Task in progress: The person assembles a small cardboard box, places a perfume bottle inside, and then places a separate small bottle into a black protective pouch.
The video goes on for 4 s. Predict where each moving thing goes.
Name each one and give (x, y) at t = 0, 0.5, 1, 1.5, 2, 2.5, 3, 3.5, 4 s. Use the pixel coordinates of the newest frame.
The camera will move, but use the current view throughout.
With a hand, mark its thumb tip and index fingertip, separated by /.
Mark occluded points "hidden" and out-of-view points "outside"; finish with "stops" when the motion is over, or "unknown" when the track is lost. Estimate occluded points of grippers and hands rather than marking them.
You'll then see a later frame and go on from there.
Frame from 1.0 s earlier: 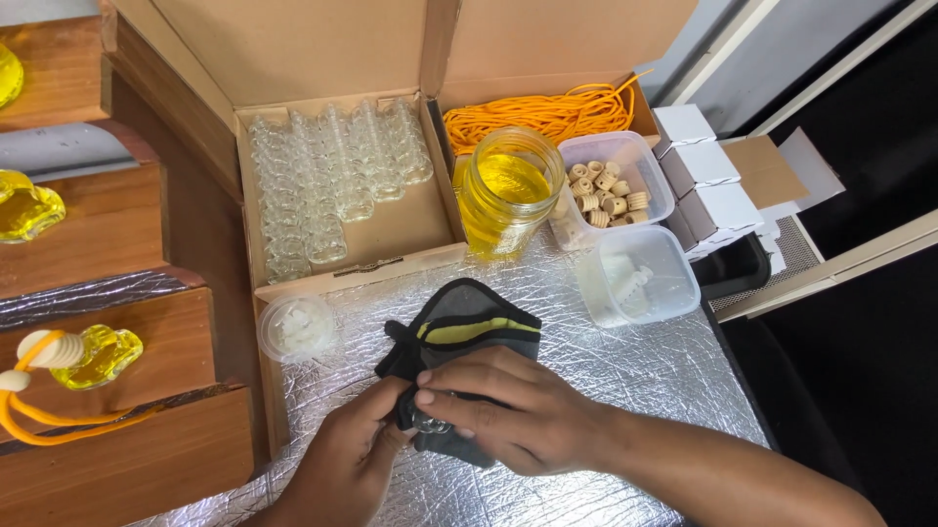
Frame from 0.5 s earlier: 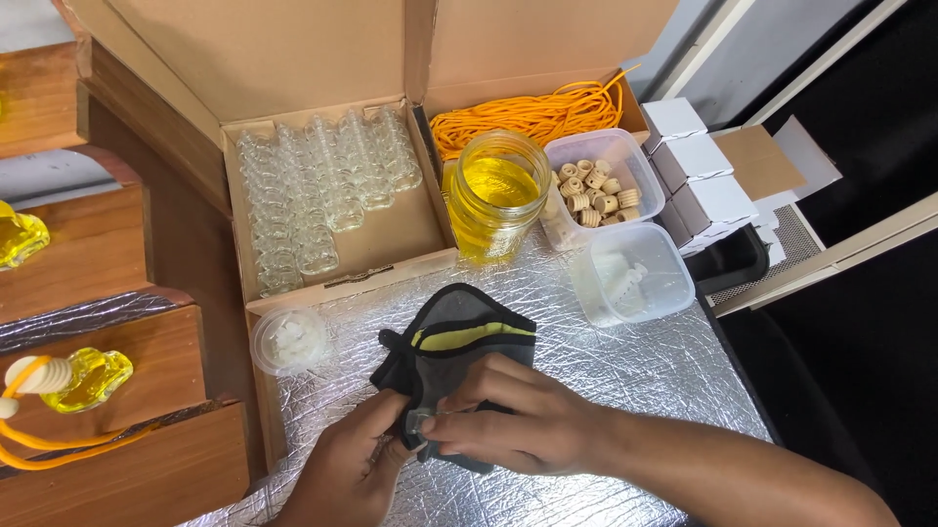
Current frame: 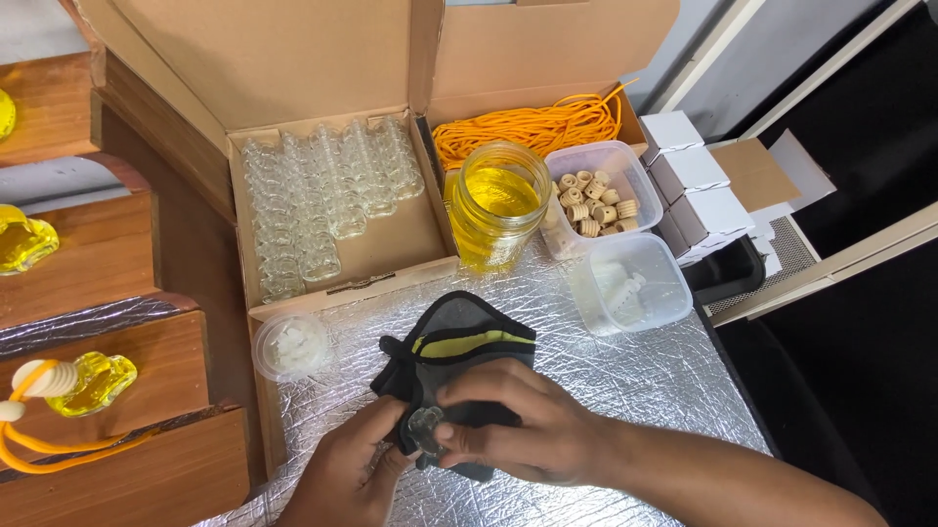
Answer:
small clear glass bottle: (427, 429) (430, 435) (421, 440) (425, 450) (407, 442) (414, 443) (419, 443) (428, 446) (428, 454)
left hand: (419, 439)/(434, 416) (421, 439)/(435, 423) (415, 439)/(431, 415) (421, 439)/(429, 429) (421, 435)/(434, 407) (414, 435)/(425, 426) (393, 433)/(436, 406) (419, 433)/(419, 423) (419, 449)/(431, 434)
right hand: (434, 454)/(442, 425) (443, 461)/(461, 433) (455, 447)/(443, 436) (424, 474)/(453, 464) (463, 513)/(421, 430) (482, 503)/(428, 435) (450, 459)/(449, 449) (453, 466)/(440, 427) (438, 481)/(475, 464)

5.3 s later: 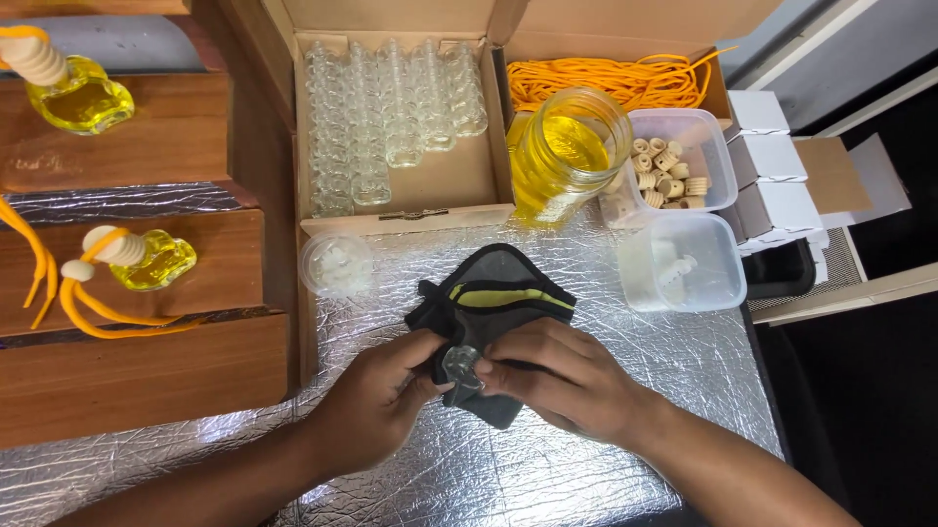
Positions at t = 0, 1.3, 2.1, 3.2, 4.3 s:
left hand: (453, 376)/(457, 381) (457, 380)/(461, 383) (448, 380)/(461, 374) (444, 374)/(459, 367) (443, 368)/(465, 357)
right hand: (481, 388)/(481, 368) (485, 394)/(495, 377) (488, 393)/(485, 377) (475, 388)/(495, 388) (488, 384)/(472, 341)

